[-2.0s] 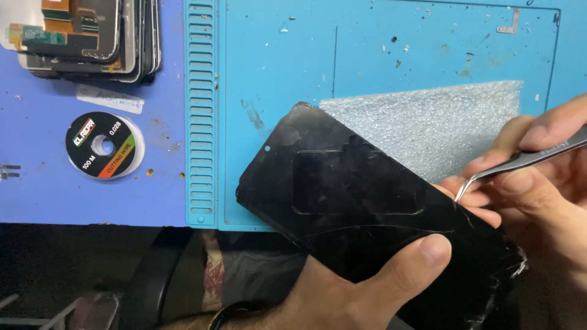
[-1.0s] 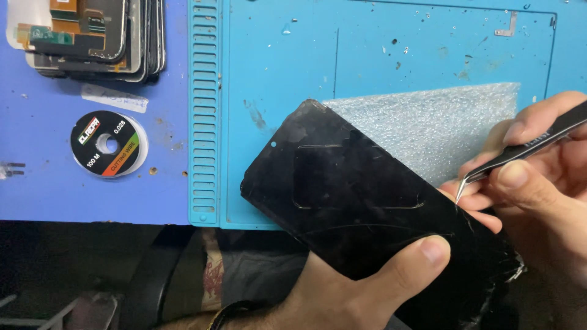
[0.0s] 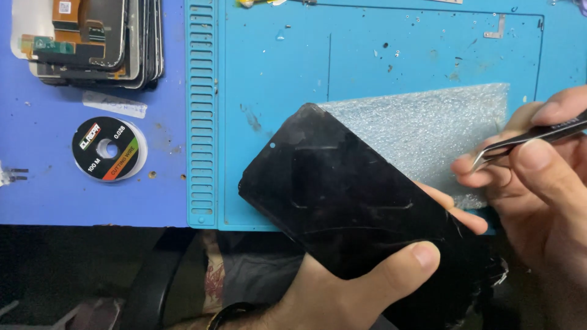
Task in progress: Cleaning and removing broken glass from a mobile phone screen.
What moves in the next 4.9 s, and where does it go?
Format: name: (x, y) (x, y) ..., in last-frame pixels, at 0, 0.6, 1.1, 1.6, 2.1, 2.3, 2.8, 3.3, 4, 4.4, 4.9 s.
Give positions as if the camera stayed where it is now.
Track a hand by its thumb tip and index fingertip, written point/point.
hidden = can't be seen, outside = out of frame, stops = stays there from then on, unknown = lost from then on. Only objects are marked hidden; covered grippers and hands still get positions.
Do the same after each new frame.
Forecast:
cracked black phone screen: (371, 223) (383, 231) (384, 239) (394, 258) (382, 257) (385, 249) (387, 244) (391, 244) (390, 244) (389, 244) (386, 250)
black curved-tip tweezers: (539, 135) (511, 154) (511, 156) (531, 150) (528, 159) (526, 150) (517, 155) (519, 161) (516, 160) (514, 160) (519, 169)
left hand: (425, 247)/(454, 221) (442, 276)/(451, 211) (431, 284)/(435, 175) (413, 321)/(437, 220) (382, 274)/(437, 291) (390, 231)/(447, 275) (396, 236)/(446, 272) (398, 247)/(441, 272) (402, 249)/(439, 273) stops
right hand: (525, 139)/(532, 123) (492, 161)/(513, 123) (490, 157)/(513, 128) (524, 154)/(518, 152) (516, 166)/(539, 146) (517, 155)/(536, 137) (513, 154)/(516, 145) (522, 160)/(508, 162) (524, 161)/(510, 155) (512, 164)/(506, 148) (515, 166)/(516, 150)

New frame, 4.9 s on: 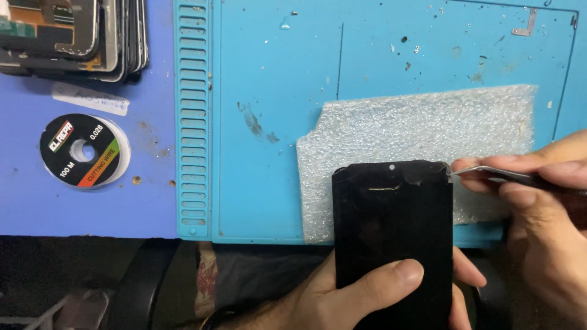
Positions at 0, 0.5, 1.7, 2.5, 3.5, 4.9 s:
cracked black phone screen: (393, 266) (396, 272) (402, 276) (417, 280) (418, 293) outside
black curved-tip tweezers: (532, 181) (551, 172) (541, 175) (538, 169) (570, 176) outside
left hand: (415, 268)/(448, 289) (414, 281)/(449, 299) (421, 283)/(455, 300) (369, 240)/(457, 308) (366, 231)/(469, 320) outside/(303, 234)
right hand: (527, 177)/(530, 161) (542, 176)/(558, 162) (529, 175)/(544, 152) (525, 166)/(521, 155) (547, 174)/(578, 163) outside

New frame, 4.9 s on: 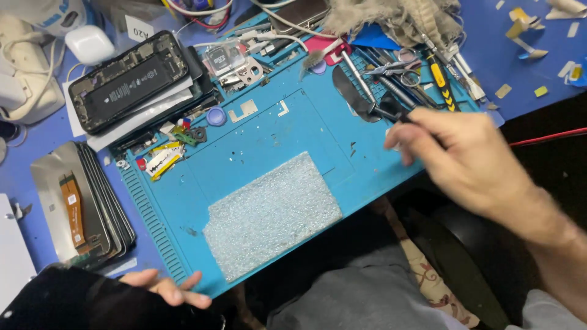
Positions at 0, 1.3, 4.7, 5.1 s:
cracked black phone screen: (105, 310) (172, 242) (209, 261) (184, 253)
black curved-tip tweezers: (408, 122) hidden (434, 178) (434, 178)
left hand: (98, 288)/(180, 239) (119, 237)/(204, 196) (167, 243)/(224, 211) (164, 238)/(203, 200)
right hand: (399, 135)/(392, 140) (354, 158)/(346, 140) unknown

